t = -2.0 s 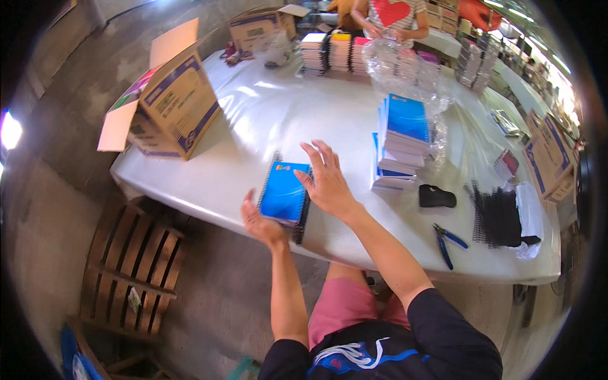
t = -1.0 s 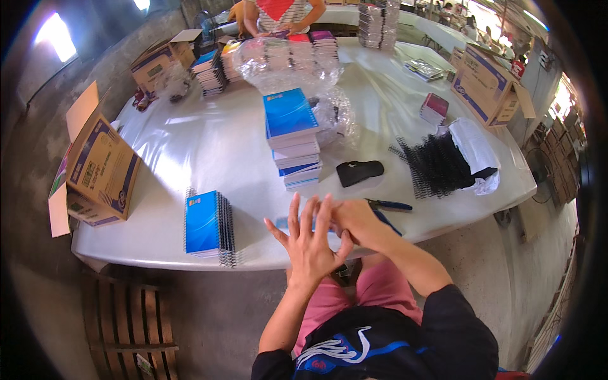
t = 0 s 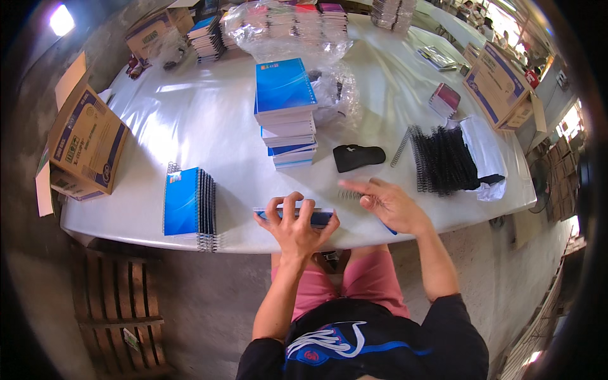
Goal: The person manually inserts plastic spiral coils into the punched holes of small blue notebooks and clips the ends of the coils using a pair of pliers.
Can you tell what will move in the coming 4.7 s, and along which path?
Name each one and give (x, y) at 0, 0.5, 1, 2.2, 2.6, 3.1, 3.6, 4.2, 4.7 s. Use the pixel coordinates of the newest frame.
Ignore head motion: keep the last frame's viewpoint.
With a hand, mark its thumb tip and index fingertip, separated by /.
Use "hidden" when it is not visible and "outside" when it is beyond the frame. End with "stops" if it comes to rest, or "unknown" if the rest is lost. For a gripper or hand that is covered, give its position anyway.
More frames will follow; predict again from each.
small blue notebook: (296, 216) (298, 212) (300, 213) (308, 215) (311, 218) (315, 212) (320, 211) (312, 211) (311, 215)
black rubber pad: (358, 157) (358, 157) (358, 157) (341, 211) (345, 211) (339, 196) (336, 179) (343, 180) (343, 180)
black spiral coil: (356, 196) (355, 203) (353, 213) (367, 224) (365, 223) (350, 219) (351, 202) (337, 201) (331, 209)
left hand: (329, 213)/(311, 210) (333, 214)/(313, 209) (332, 217)/(310, 203) (331, 220)/(306, 210) (334, 220)/(306, 207) (333, 221)/(306, 206) (329, 213)/(301, 197) (320, 213)/(306, 200) (319, 217)/(304, 211)
right hand: (365, 201)/(351, 182) (350, 208)/(344, 203) (343, 217)/(334, 201) (347, 208)/(336, 205) (339, 205)/(331, 200) (341, 206)/(332, 200) (337, 193)/(340, 157) (317, 210)/(321, 205) (323, 213)/(326, 208)

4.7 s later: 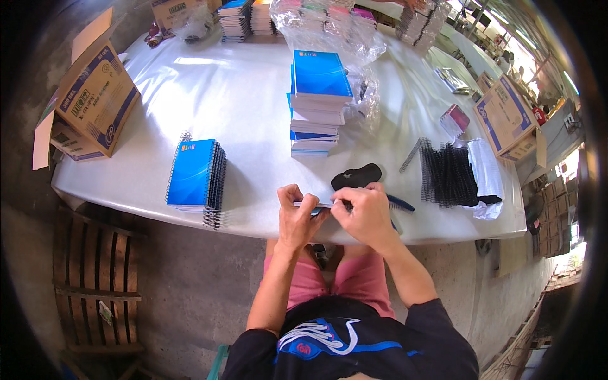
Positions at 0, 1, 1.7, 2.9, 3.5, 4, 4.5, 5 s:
small blue notebook: (318, 207) (307, 214) (326, 217) (320, 197) (316, 182) (305, 193) (200, 196) (193, 167)
black rubber pad: (356, 177) (334, 214) (343, 207) (346, 164) stops
blue-handled pliers: (397, 205) (397, 205) (397, 205) (376, 221) (340, 241) (392, 214) (391, 205) (391, 205)
black spiral coil: (340, 203) (362, 226) (350, 220) (335, 187) (331, 179) (307, 171) (177, 168) (173, 164)
left hand: (325, 210)/(313, 202) (338, 222)/(292, 201) (338, 223)/(295, 197) (321, 206)/(304, 202) (319, 212)/(307, 210) (257, 199)/(246, 182) (161, 234)/(153, 232) (174, 195)/(166, 188)
right hand: (333, 205)/(336, 201) (336, 211)/(325, 203) (331, 199)/(320, 193) (367, 230)/(371, 204) (335, 255)/(327, 228) (386, 225)/(391, 202) (255, 193)/(238, 130) (200, 147)/(198, 128)

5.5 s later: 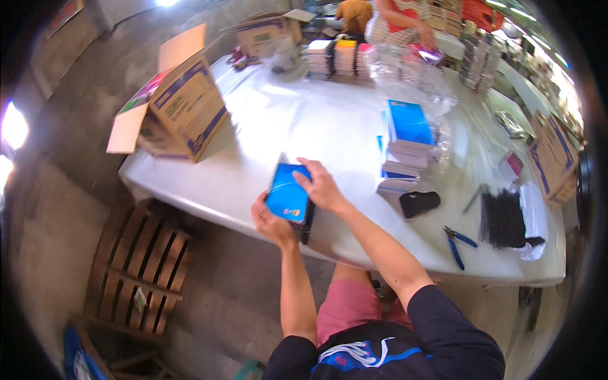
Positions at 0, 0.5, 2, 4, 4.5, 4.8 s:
small blue notebook: (409, 123) (409, 123) (388, 231) (390, 228) (387, 227) (387, 236)
black spiral coil: hidden hidden hidden (473, 214) (475, 212) (444, 235)
left hand: (256, 203)/(262, 193) (276, 227)/(264, 217) (415, 244)/(398, 228) (416, 231)/(401, 224) (413, 232)/(401, 225) (413, 242)/(401, 236)
right hand: (294, 177)/(298, 160) (410, 134)/(427, 145) (448, 211)/(454, 200) (409, 256)/(419, 241) (473, 218)/(476, 207) (436, 235)/(433, 227)

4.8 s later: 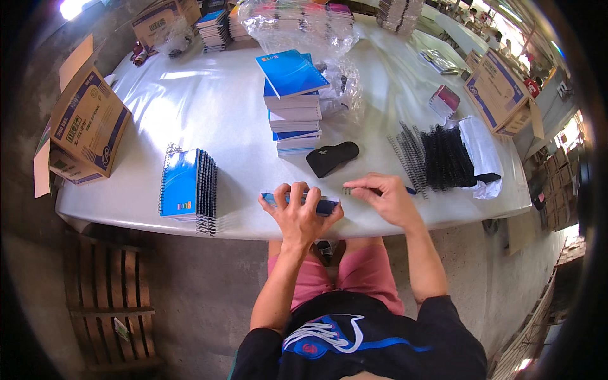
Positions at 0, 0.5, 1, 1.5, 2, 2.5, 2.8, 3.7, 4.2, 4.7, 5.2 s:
small blue notebook: (301, 202) (305, 202) (312, 203) (314, 206) (312, 205) (316, 206) (316, 210) (306, 182) (304, 181) (249, 201) (168, 153)
black rubber pad: (332, 159) (332, 159) (329, 158) (370, 210) (328, 195) (318, 182) (301, 202) (322, 162) stops
blue-handled pliers: (407, 191) (407, 191) (407, 191) (407, 191) (407, 191) (407, 191) (407, 191) (327, 213) (321, 224) (375, 194) (375, 194)
black spiral coil: (366, 191) (357, 202) (361, 211) (358, 217) (350, 215) (336, 207) (334, 211) (311, 174) (312, 171) (236, 181) (191, 176)
left hand: (334, 202)/(317, 199) (338, 205)/(317, 195) (336, 209)/(312, 194) (333, 211)/(306, 200) (332, 213)/(299, 193) (327, 213)/(284, 183) (325, 214)/(283, 177) (302, 198)/(291, 179) (293, 197)/(274, 182) (202, 229)/(192, 215) (142, 222)/(149, 198)
right hand: (358, 191)/(352, 182) (346, 197)/(341, 190) (355, 162)/(338, 152) (354, 199)/(343, 193) (346, 190)/(332, 181) (330, 189)/(314, 183) (317, 190)/(302, 183) (325, 231)/(322, 204) (330, 232)/(319, 215) (288, 191)/(289, 153) (162, 182)/(131, 179)

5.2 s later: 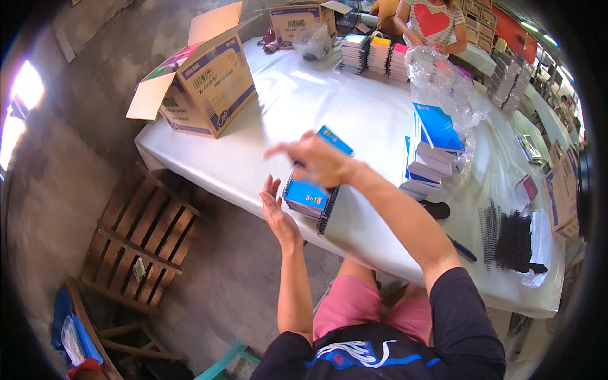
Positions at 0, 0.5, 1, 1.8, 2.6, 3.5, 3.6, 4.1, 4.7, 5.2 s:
small blue notebook: (328, 147) (316, 177) (320, 174) stops
small blue notebook: (438, 127) (438, 127) (442, 130) (406, 237) (406, 236) (407, 239) (410, 241) (413, 244) stops
black rubber pad: (434, 210) (434, 210) (434, 210) (434, 210) (434, 210) (470, 219) (453, 246) (450, 232) (437, 222) (428, 215)
black spiral coil: (339, 177) (302, 162) stops
black spiral coil: hidden hidden hidden (482, 222) (445, 250) (446, 262) (447, 265) (441, 261) (428, 250) (425, 244)
left hand: (261, 193)/(271, 175) (267, 186)/(292, 173) (330, 189)/(334, 173) (433, 249)/(422, 234) (430, 249)/(424, 227) (428, 255)/(415, 235) (428, 255)/(416, 235) (425, 255)/(410, 234) (420, 253)/(400, 207) (422, 246)/(403, 214)
right hand: (304, 168)/(274, 151) (332, 156)/(329, 147) (454, 141)/(463, 140) (480, 223)/(485, 216) (438, 253)/(436, 238) (464, 224)/(457, 221) (456, 240)/(449, 238) (447, 248)/(443, 237) (433, 233)/(427, 218) (433, 223)/(428, 206)

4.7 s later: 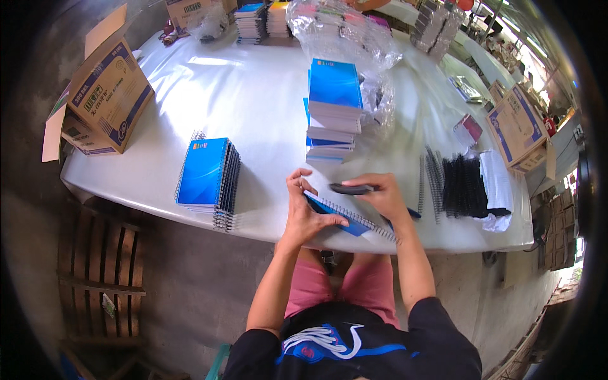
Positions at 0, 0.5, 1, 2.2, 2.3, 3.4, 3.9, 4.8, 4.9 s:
small blue notebook: (337, 214) (340, 213) (334, 192) (245, 184) (243, 182) (201, 167) stops
small blue notebook: (335, 84) (335, 84) (335, 84) (335, 84) (335, 84) (341, 82) (337, 158) (321, 211) (322, 207)
black rubber pad: (352, 188) (340, 181) stops
blue-handled pliers: (409, 213) (409, 213) (395, 209) (383, 215) stops
black spiral coil: (355, 217) (350, 210) (341, 182) (228, 159) (225, 156) (182, 160) stops
black spiral coil: hidden hidden hidden hidden hidden hidden (433, 184) (421, 210) (422, 198)
left hand: (347, 221)/(309, 178) (346, 214)/(314, 184) (323, 199)/(316, 183) (195, 223)/(178, 200) (193, 219)/(176, 197) (160, 198)/(156, 183) (333, 201)/(327, 168) (353, 214)/(334, 209) (353, 212)/(335, 206)
right hand: (358, 197)/(345, 183) (356, 185)/(345, 167) (388, 226)/(403, 202) (324, 204)/(333, 162) (304, 196)/(311, 151) (345, 91)/(366, 92) (362, 166)/(368, 149) (395, 193)/(381, 171) (380, 206)/(365, 189)

